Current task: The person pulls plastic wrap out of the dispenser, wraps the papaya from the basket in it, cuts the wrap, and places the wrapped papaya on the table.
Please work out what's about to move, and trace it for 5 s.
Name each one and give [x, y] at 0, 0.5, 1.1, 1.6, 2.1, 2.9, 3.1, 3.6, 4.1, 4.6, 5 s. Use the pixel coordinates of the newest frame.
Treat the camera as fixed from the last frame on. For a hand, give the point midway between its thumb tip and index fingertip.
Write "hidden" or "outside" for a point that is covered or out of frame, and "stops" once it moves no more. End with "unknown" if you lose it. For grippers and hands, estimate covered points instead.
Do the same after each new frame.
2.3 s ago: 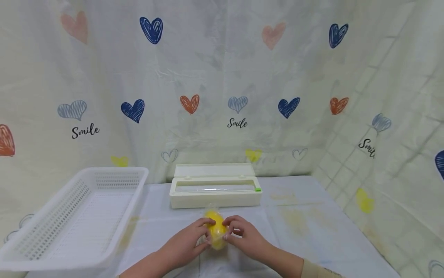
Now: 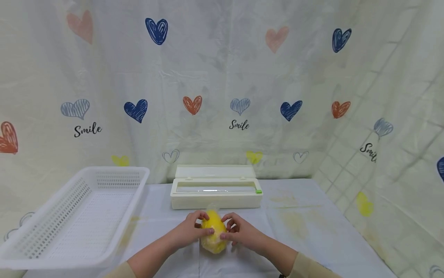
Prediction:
right hand: [226, 229] [225, 229] [226, 228] [225, 232] [227, 225] [220, 219] [221, 220] [229, 229] [233, 230] [234, 219] [230, 224]

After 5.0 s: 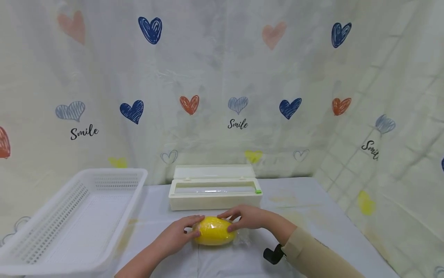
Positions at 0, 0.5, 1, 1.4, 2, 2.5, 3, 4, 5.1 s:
clear plastic wrap sheet: [216, 232] [218, 239] [214, 243] [214, 243] [215, 240] [215, 238] [216, 237] [218, 236] [220, 231]
left hand: [210, 227] [208, 219] [206, 219] [211, 232] [218, 227] [221, 224] [222, 224] [219, 256] [224, 244]
right hand: [228, 225] [231, 228] [232, 232] [226, 228] [227, 225] [225, 248] [225, 265] [230, 253] [231, 237]

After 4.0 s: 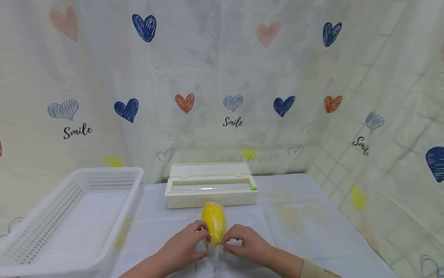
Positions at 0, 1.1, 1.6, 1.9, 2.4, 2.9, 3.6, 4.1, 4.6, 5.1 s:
left hand: [215, 251] [220, 240] [217, 239] [217, 238] [216, 235] [218, 227] [217, 227] [219, 227] [219, 227] [214, 225]
right hand: [227, 248] [227, 233] [225, 233] [226, 233] [224, 230] [225, 225] [223, 226] [225, 224] [233, 209] [229, 209]

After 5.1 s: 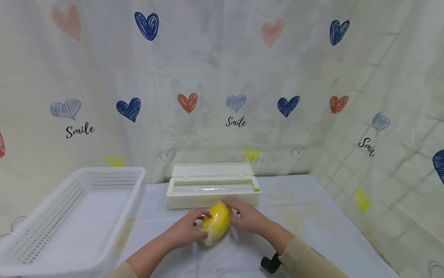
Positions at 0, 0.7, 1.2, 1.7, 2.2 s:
left hand: [216, 227] [209, 222] [209, 218] stops
right hand: [231, 210] [236, 218] [235, 215] [233, 215] [231, 218]

